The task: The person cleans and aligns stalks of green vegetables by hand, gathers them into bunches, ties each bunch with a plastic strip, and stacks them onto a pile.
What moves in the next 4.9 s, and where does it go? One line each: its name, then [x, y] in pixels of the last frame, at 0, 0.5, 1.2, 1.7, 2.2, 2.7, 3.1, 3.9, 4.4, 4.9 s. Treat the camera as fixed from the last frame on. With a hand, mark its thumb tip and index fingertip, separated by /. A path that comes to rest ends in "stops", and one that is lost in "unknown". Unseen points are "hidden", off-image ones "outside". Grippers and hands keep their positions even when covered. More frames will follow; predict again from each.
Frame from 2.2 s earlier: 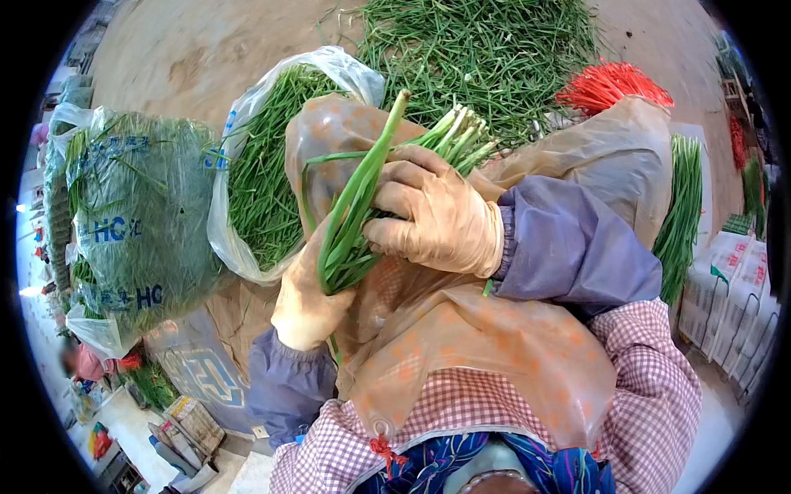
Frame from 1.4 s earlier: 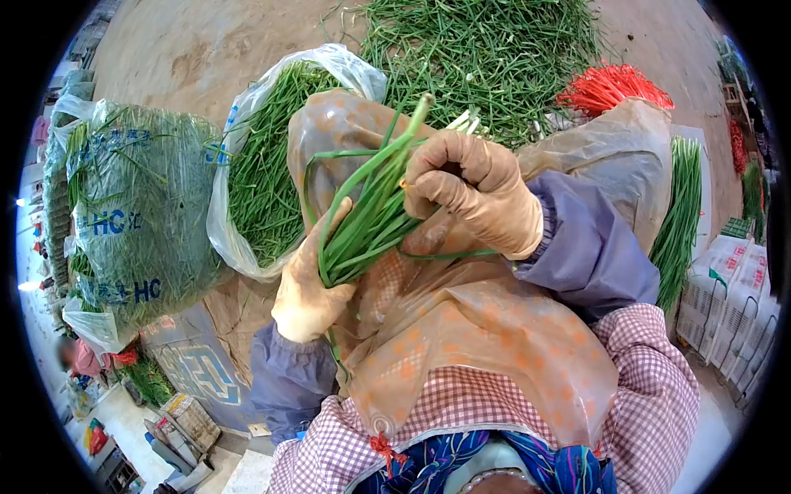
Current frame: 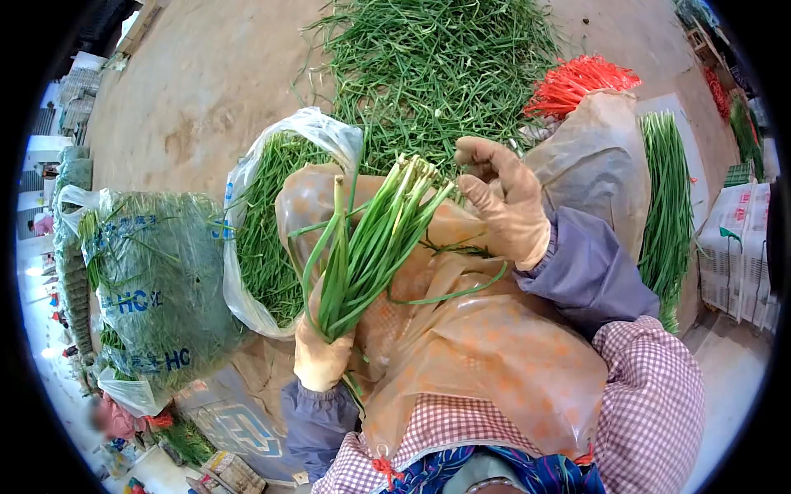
small bunch of green stalks: [374, 247] [376, 248] [378, 244] [378, 249] [378, 247] [394, 264] [393, 260] [402, 290] [419, 286] [420, 272]
single green leaf: hidden hidden hidden hidden hidden hidden hidden [288, 248] [289, 30] hidden
left hand: [349, 321]/[332, 286] [353, 322]/[332, 281] [349, 322]/[329, 276] [350, 323]/[332, 273] [350, 328]/[327, 277] [364, 351]/[338, 291] [365, 349]/[349, 302] [185, 285]/[208, 222] [204, 37]/[221, 21] [408, 180]/[405, 176]
right hand: [459, 185]/[463, 146] [454, 143]/[440, 141] [458, 93]/[461, 91] [432, 184]/[434, 172] [443, 220]/[442, 170] [428, 197]/[399, 192] [427, 165]/[392, 185] [408, 197]/[395, 181] [418, 223]/[388, 194] [418, 211]/[387, 188]

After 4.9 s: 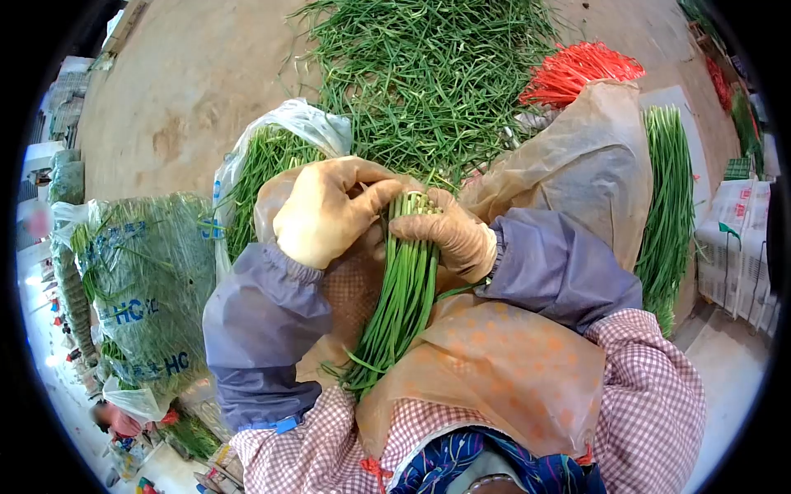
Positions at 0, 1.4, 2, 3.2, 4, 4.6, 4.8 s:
small bunch of green stalks: [404, 290] [402, 286] [403, 287] [520, 135] [504, 146] [510, 141] [511, 139]
left hand: [391, 189]/[388, 182] [422, 300]/[426, 261] [403, 280]/[414, 245] [382, 245]/[374, 196] [329, 161]/[323, 153] [483, 171]/[473, 174] [486, 184]/[476, 182]
right hand: [401, 228]/[369, 198] [509, 101]/[486, 105] [442, 133]/[430, 136] [609, 36]/[597, 35] [569, 50]/[562, 55] [548, 56]/[539, 60] [544, 58]/[537, 61]

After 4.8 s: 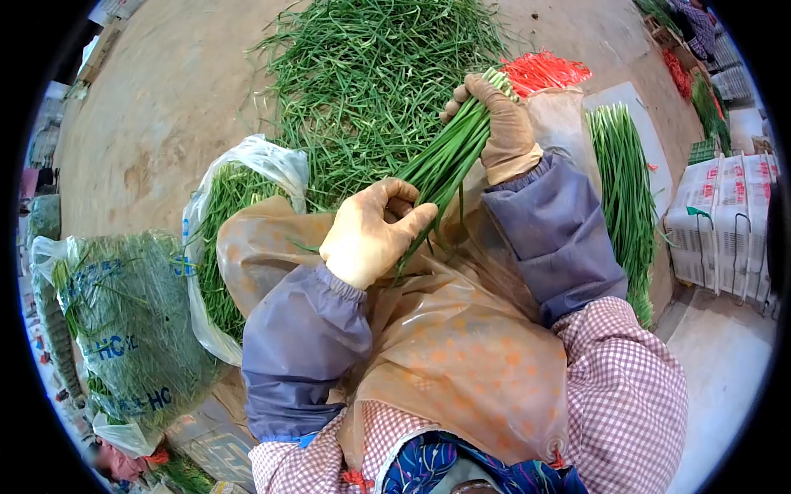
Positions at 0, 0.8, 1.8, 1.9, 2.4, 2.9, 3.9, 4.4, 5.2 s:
small bunch of green stalks: [445, 161] [421, 180] [425, 217] [423, 218] [417, 242] [412, 236] [487, 113] [434, 144] [382, 158]
left hand: [422, 206]/[413, 206] [358, 132]/[381, 137] [318, 86]/[268, 60] [387, 142]/[352, 97] [376, 102]/[383, 84] [329, 134]/[306, 98] [289, 160]/[278, 104] [455, 156]/[378, 78] [388, 134]/[387, 98]
right hand: [472, 78]/[466, 83] [440, 80]/[439, 91] [390, 145]/[391, 127] [391, 143]/[393, 130] [383, 166]/[385, 154] [412, 134]/[410, 121] [606, 47]/[600, 45] [427, 80]/[428, 64] [393, 207]/[421, 106]

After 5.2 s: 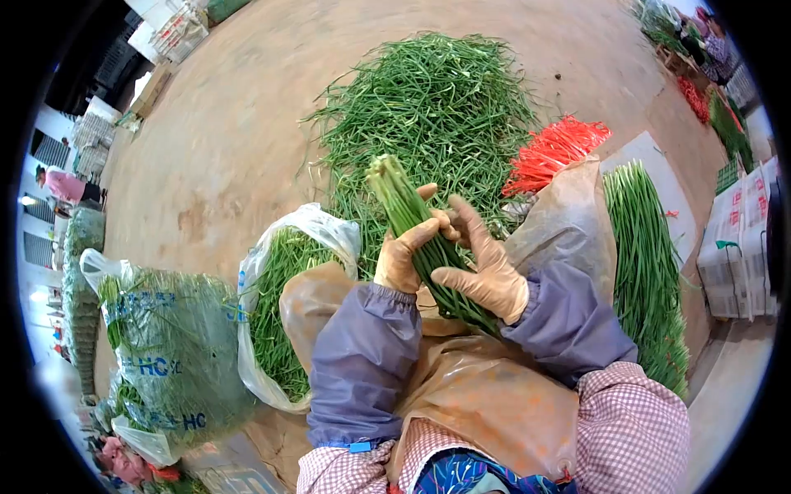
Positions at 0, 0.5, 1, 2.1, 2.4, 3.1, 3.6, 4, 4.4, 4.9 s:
small bunch of green stalks: [426, 241] [438, 233] [448, 238] [680, 207] [661, 209] hidden hidden hidden hidden hidden
large bunch of green stalks: [640, 253] [640, 253] [640, 253] [640, 253] [640, 253] [640, 253] [640, 253] [661, 241] [668, 235] [673, 233]
red plastic strip: [671, 215] [671, 215] [671, 215] [671, 215] [671, 215] [671, 215] [671, 215] [671, 215] [671, 213] [628, 226]
left hand: [431, 223]/[430, 189] [424, 191]/[405, 161] [313, 153]/[331, 168] [622, 219]/[609, 208] [629, 219]/[613, 209] [637, 204]/[665, 194] [627, 204]/[664, 208] [627, 200]/[665, 206] [640, 200]/[666, 206] [633, 209]/[666, 204]
right hand: [434, 281]/[457, 198] [450, 287]/[459, 223] [464, 298]/[469, 243] [677, 248]/[693, 222] [657, 241]/[675, 218] [625, 242]/[660, 213] [650, 227]/[664, 209] [557, 257]/[549, 252] [584, 215]/[584, 211] [653, 210]/[653, 211]

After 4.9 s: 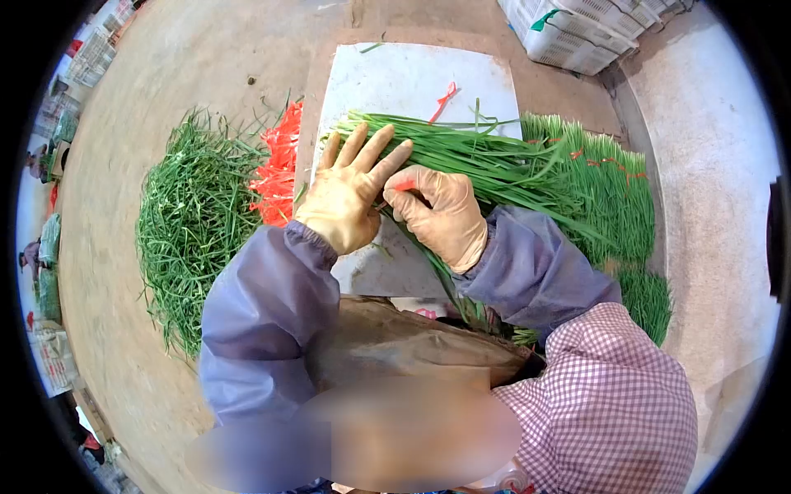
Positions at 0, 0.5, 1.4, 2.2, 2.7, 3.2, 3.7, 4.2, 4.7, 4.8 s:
large bunch of green stalks: [451, 167] [437, 192] [436, 202] [433, 234] [441, 230] stops
red plastic strip: [405, 185] [400, 173] [427, 197] [388, 192] [382, 184] [380, 181] stops
left hand: [374, 204]/[406, 144] [392, 197]/[393, 181] [386, 195]/[387, 186] [358, 222]/[354, 213] stops
right hand: [390, 192]/[391, 191] [406, 139]/[406, 128] [403, 117]/[409, 119] [416, 128]/[412, 110] [509, 349]/[496, 337] [486, 269]/[484, 258] [484, 282]/[489, 271] [481, 274]/[482, 265] [481, 277]/[479, 261] [518, 254]/[503, 254]

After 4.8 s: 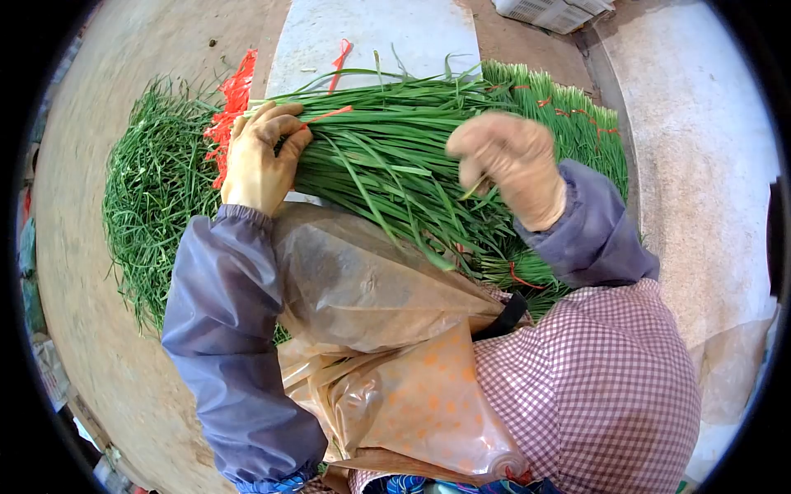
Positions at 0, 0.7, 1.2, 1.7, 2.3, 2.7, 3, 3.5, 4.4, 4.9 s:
large bunch of green stalks: [388, 148] [375, 148] [364, 149] [363, 149] [376, 155] [364, 149] [350, 148] [338, 149] stops
red plastic strip: [328, 115] [323, 109] [311, 109] [309, 109] [315, 105] [339, 124] [343, 136] [370, 161] [327, 155] [318, 109]
left hand: [303, 136]/[298, 128] [303, 134]/[298, 130] [298, 136]/[295, 134] [298, 137]/[298, 130] [302, 135]/[301, 128] [302, 144]/[301, 133] [306, 152]/[304, 139] [313, 160]/[312, 151] [304, 178]/[293, 162] [311, 129]/[315, 131]
right hand: [470, 139]/[454, 148] [380, 184]/[366, 156] [379, 174]/[382, 162] [371, 166]/[376, 166] outside [340, 60]/[352, 52] [320, 66]/[327, 63] [322, 73]/[341, 67] [318, 87]/[315, 83] [317, 105]/[310, 99]

